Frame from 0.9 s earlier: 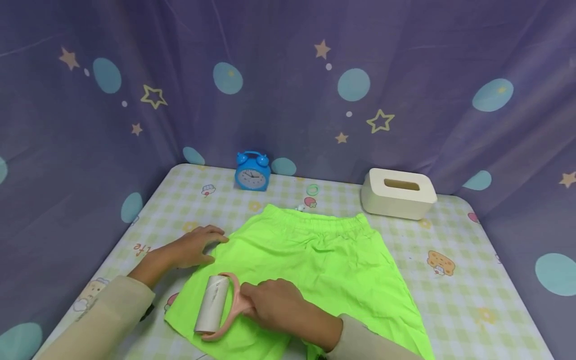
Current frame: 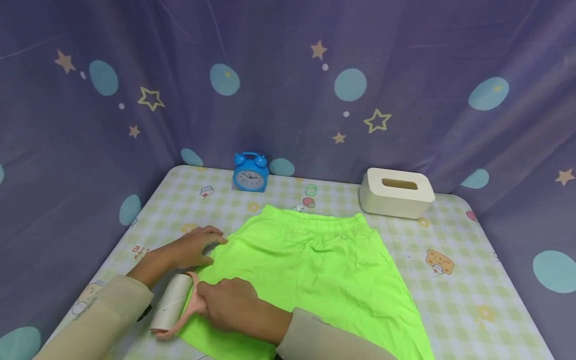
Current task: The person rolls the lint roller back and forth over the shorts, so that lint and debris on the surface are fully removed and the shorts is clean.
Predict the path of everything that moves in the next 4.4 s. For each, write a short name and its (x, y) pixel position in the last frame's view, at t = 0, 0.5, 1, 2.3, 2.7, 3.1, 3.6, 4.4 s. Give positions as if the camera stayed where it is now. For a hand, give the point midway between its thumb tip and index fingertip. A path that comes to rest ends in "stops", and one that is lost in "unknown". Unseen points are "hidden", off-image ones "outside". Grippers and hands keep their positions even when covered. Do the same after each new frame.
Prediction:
pink-handled lint roller: (181, 305) (188, 305) (211, 307) (272, 319) (302, 323) (323, 328) (359, 333) (415, 333)
right hand: (196, 306) (205, 309) (229, 310) (288, 326) (315, 328) (340, 333) (379, 339) (431, 336)

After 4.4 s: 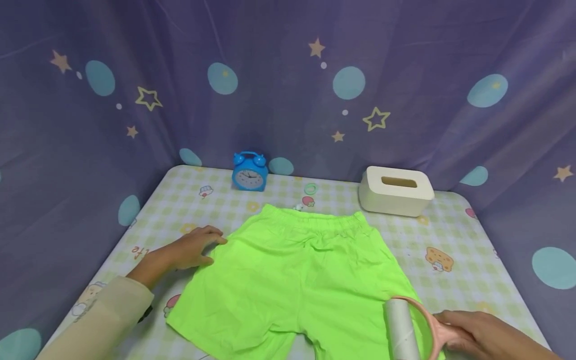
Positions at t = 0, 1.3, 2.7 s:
pink-handled lint roller: (416, 331) (456, 318) (440, 243)
right hand: (431, 334) (474, 324) (451, 256)

